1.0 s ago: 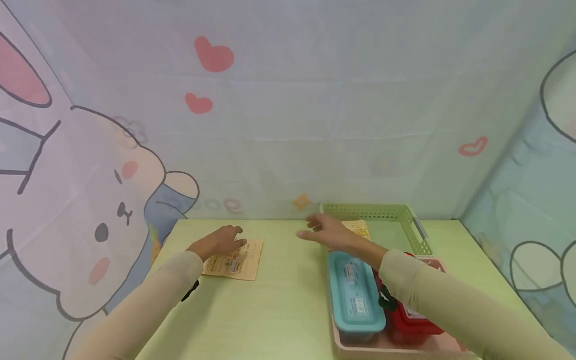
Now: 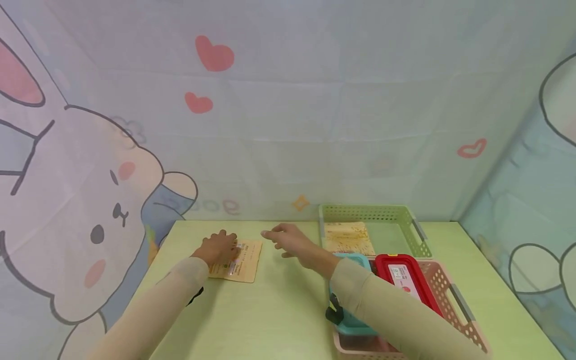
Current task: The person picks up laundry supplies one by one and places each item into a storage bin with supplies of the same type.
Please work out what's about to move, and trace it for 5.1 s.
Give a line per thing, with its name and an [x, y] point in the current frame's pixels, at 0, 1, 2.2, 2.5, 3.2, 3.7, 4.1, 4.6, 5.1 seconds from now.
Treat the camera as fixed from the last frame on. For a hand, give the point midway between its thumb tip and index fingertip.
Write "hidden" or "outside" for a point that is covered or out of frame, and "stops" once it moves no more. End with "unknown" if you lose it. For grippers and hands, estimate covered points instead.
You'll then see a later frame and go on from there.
yellow pouch with printed instructions: [232, 262] [232, 265] [242, 266] [249, 260] [264, 243] [268, 236] [272, 226] [277, 221] [283, 217]
left hand: [239, 240] [237, 240] [239, 253] [240, 238] [250, 230] [251, 225] [255, 220] [260, 216] [266, 214]
right hand: [266, 230] [254, 268] [253, 270] [256, 265] [278, 242] [285, 237] [291, 227] [294, 221] [300, 215]

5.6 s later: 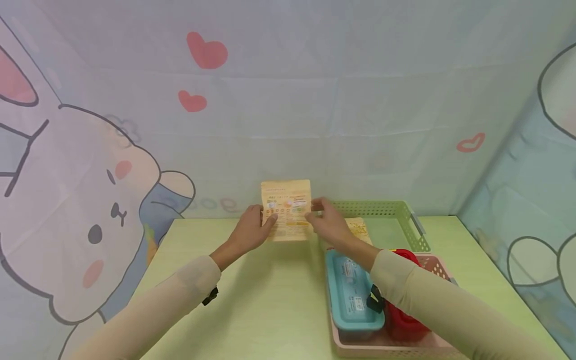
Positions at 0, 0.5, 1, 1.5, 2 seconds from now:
yellow pouch with printed instructions: [287, 210] [296, 206] [307, 202] [322, 200] [334, 202]
left hand: [270, 210] [279, 211] [288, 208] [302, 201] [314, 206]
right hand: [305, 206] [314, 204] [326, 199] [340, 196] [349, 197]

